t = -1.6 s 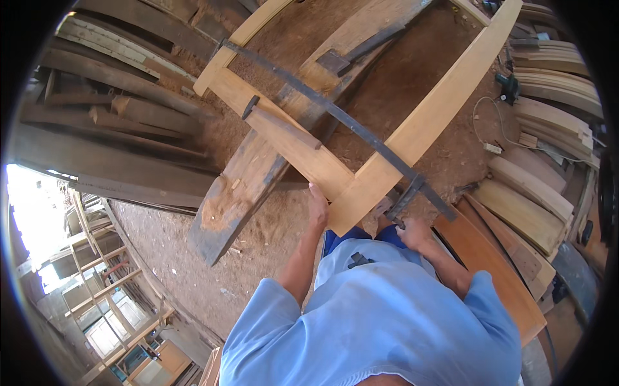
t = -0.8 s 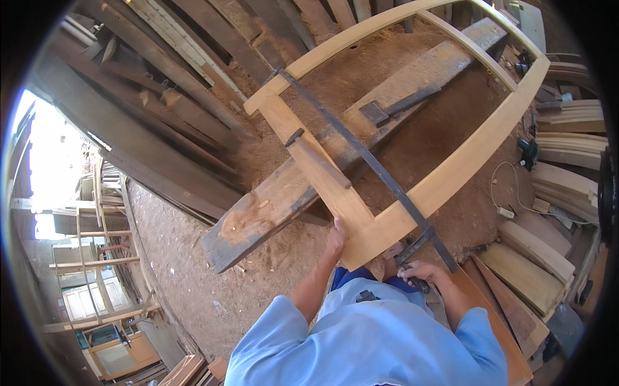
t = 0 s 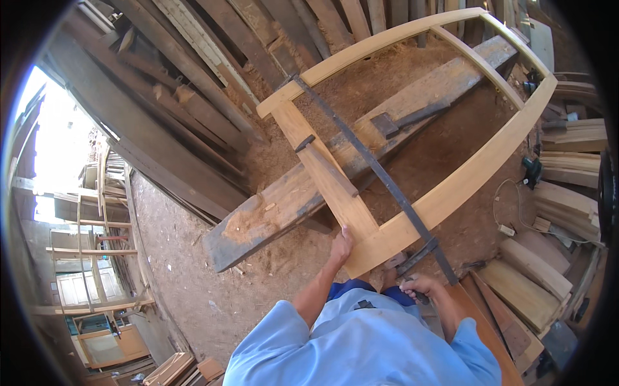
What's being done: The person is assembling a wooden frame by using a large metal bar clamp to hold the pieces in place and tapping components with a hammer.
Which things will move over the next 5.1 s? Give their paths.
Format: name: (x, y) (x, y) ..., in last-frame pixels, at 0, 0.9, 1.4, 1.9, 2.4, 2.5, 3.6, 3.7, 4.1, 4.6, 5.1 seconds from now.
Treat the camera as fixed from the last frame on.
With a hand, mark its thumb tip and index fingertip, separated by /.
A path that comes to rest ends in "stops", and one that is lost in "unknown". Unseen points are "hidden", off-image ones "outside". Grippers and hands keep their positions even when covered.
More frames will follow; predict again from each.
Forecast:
long metal bar clamp: (375, 165) (385, 176) (382, 176) (379, 177) (377, 173) (374, 174) (388, 153) (395, 149) (407, 135) (448, 112) (472, 96)
left hand: (344, 225)/(346, 231) (346, 224)/(347, 231) (341, 225)/(345, 229) (341, 222)/(348, 228) (357, 209)/(347, 214) (375, 192)/(371, 206) (379, 151)/(389, 159) (383, 148)/(393, 156) (395, 135)/(405, 144) (442, 117)/(451, 124) (467, 100)/(473, 106)
right hand: (402, 287)/(403, 290) (399, 288)/(402, 286) (397, 282)/(399, 285) (395, 282)/(403, 281) (398, 282)/(408, 275) (396, 284)/(403, 274) (445, 241)/(450, 240) (447, 242)/(453, 238) (461, 210)/(461, 204) (499, 176)/(498, 178) (517, 151)/(516, 156)

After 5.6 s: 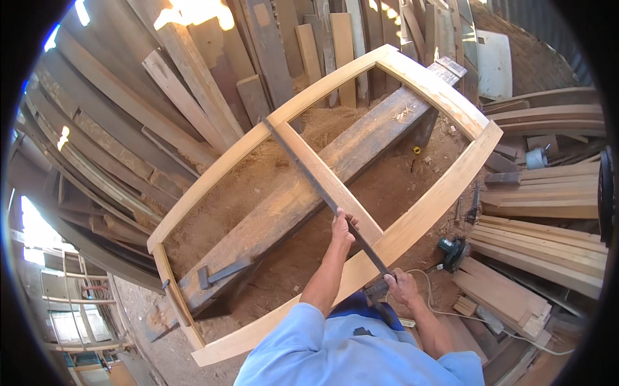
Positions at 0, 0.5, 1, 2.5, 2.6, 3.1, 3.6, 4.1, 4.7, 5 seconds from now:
long metal bar clamp: (331, 203) (352, 184) (369, 181) (375, 190) (376, 190) (375, 192) (373, 192) (374, 194) (354, 174) (364, 181)
left hand: (338, 208)/(345, 213) (364, 190)/(369, 196) (340, 224)/(336, 229) (395, 209)/(384, 202) (396, 210)/(385, 203) (397, 209)/(385, 204) (396, 208)/(384, 204) (397, 212)/(380, 206) (394, 196)/(388, 187) (362, 168)/(357, 157)
right hand: (386, 277)/(394, 279) (406, 261)/(413, 265) (428, 240)/(431, 250) (415, 254)/(412, 261) (414, 256)/(413, 260) (417, 293)/(414, 287) (411, 286)/(417, 278) (406, 283)/(408, 285) (418, 254)/(414, 258) (422, 253)/(417, 259)

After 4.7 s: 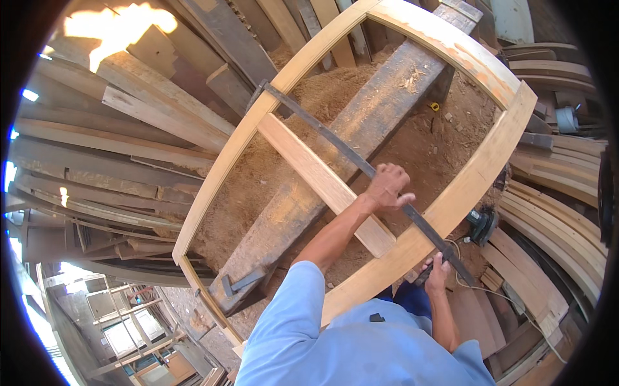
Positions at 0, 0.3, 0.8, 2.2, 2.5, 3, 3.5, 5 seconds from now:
long metal bar clamp: (363, 165) (374, 173) (378, 178) (384, 187) (384, 187) (380, 187) (382, 187) (386, 189)
left hand: (411, 194)/(404, 181) (370, 158)/(363, 144) (382, 156)/(371, 161) (374, 152)/(369, 152) (326, 185)/(323, 187) (366, 241)/(369, 245) (385, 256)/(373, 242) (420, 199)/(409, 204)
right hand: (440, 252)/(436, 256) (444, 252)/(438, 258) (443, 252)/(436, 251) (404, 274)/(394, 273) (411, 297)/(421, 284) (415, 297)/(427, 296) (419, 272)/(420, 279) (430, 257)/(429, 254)

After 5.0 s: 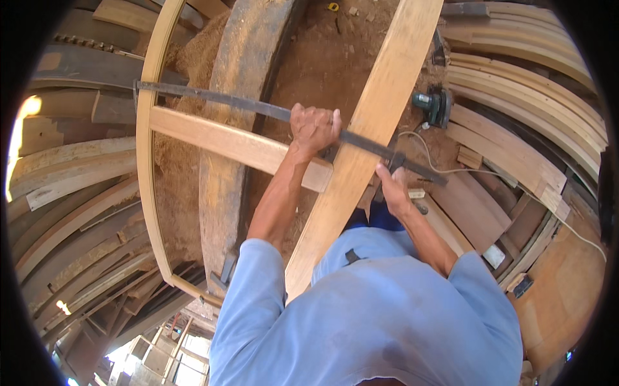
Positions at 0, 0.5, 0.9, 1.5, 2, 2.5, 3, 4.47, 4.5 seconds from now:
long metal bar clamp: (294, 118) (294, 116) (294, 118) (293, 117) (291, 115) (294, 113) (295, 118) (281, 104) (281, 104)
left hand: (338, 111)/(329, 121) (338, 113)/(329, 124) (319, 113)/(313, 115) (327, 186)/(315, 179) (330, 186)/(317, 179) (305, 175)/(319, 169) (321, 182)/(315, 173) (245, 259)/(229, 251) (245, 259)/(230, 251)
right hand: (382, 169)/(380, 165) (392, 209)/(401, 192) (393, 214)/(399, 199) (392, 213)/(401, 197) (392, 210)/(402, 200) (390, 211)/(398, 198) (391, 217)/(399, 212) (319, 222)/(327, 213) (317, 226)/(325, 217)

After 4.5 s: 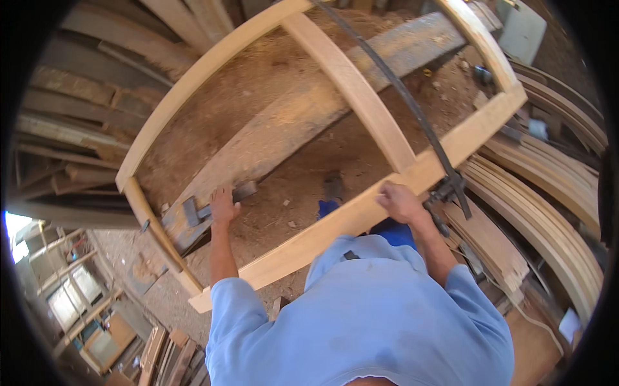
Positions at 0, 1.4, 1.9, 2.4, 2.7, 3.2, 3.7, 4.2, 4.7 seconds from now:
large dark block-headed hammer: (215, 206) (391, 253) (405, 254) (446, 216) (446, 186) (444, 175) (392, 86) (334, 41) (339, 57)
left hand: (241, 203)/(232, 185) (390, 162)/(385, 169) (390, 161)/(380, 167) (396, 172)/(382, 168) (397, 172)/(383, 168) (376, 133)/(356, 130) (341, 76)/(322, 76) (343, 78)/(322, 76) (289, 33)/(288, 35)
right hand: (380, 199)/(385, 196) (393, 228)/(391, 235) (397, 226)/(394, 232) (430, 224)/(431, 219) (436, 200)/(440, 187) (440, 190)/(443, 183) (390, 104)/(390, 93) (337, 57)/(334, 49) (342, 68)/(349, 62)

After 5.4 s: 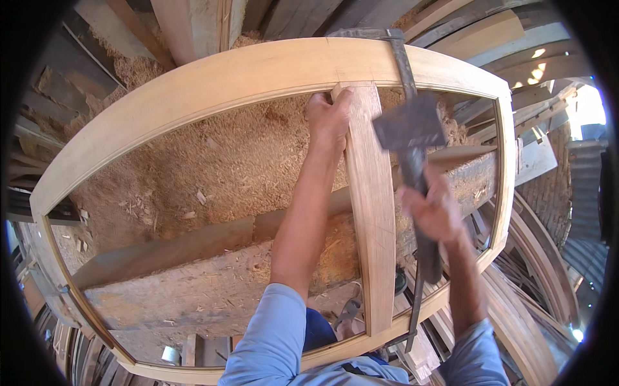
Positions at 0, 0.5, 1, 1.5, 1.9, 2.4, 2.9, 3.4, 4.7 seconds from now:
long metal bar clamp: (419, 183) (419, 183) (419, 183) (419, 183) (425, 259) (400, 255) (401, 257) (401, 259) (418, 226)
large dark block-headed hammer: (416, 172) (405, 4) (467, 150) (457, 221) (459, 229) stops
left hand: (353, 87)/(347, 88) (359, 86)/(349, 87) (344, 71)/(343, 76) (331, 81)/(310, 75) (357, 312)/(348, 311) (357, 298)/(350, 294) (359, 298)/(355, 291) (360, 310)/(341, 297) (366, 314)/(348, 299)
right hand: (406, 185)/(415, 172) (350, 12)/(350, 8) (458, 148)/(458, 150) (449, 229)/(457, 224) (393, 352)/(397, 345) (364, 343)/(370, 339) (364, 343)/(372, 338) (367, 345)/(374, 338) (401, 326)/(405, 319)

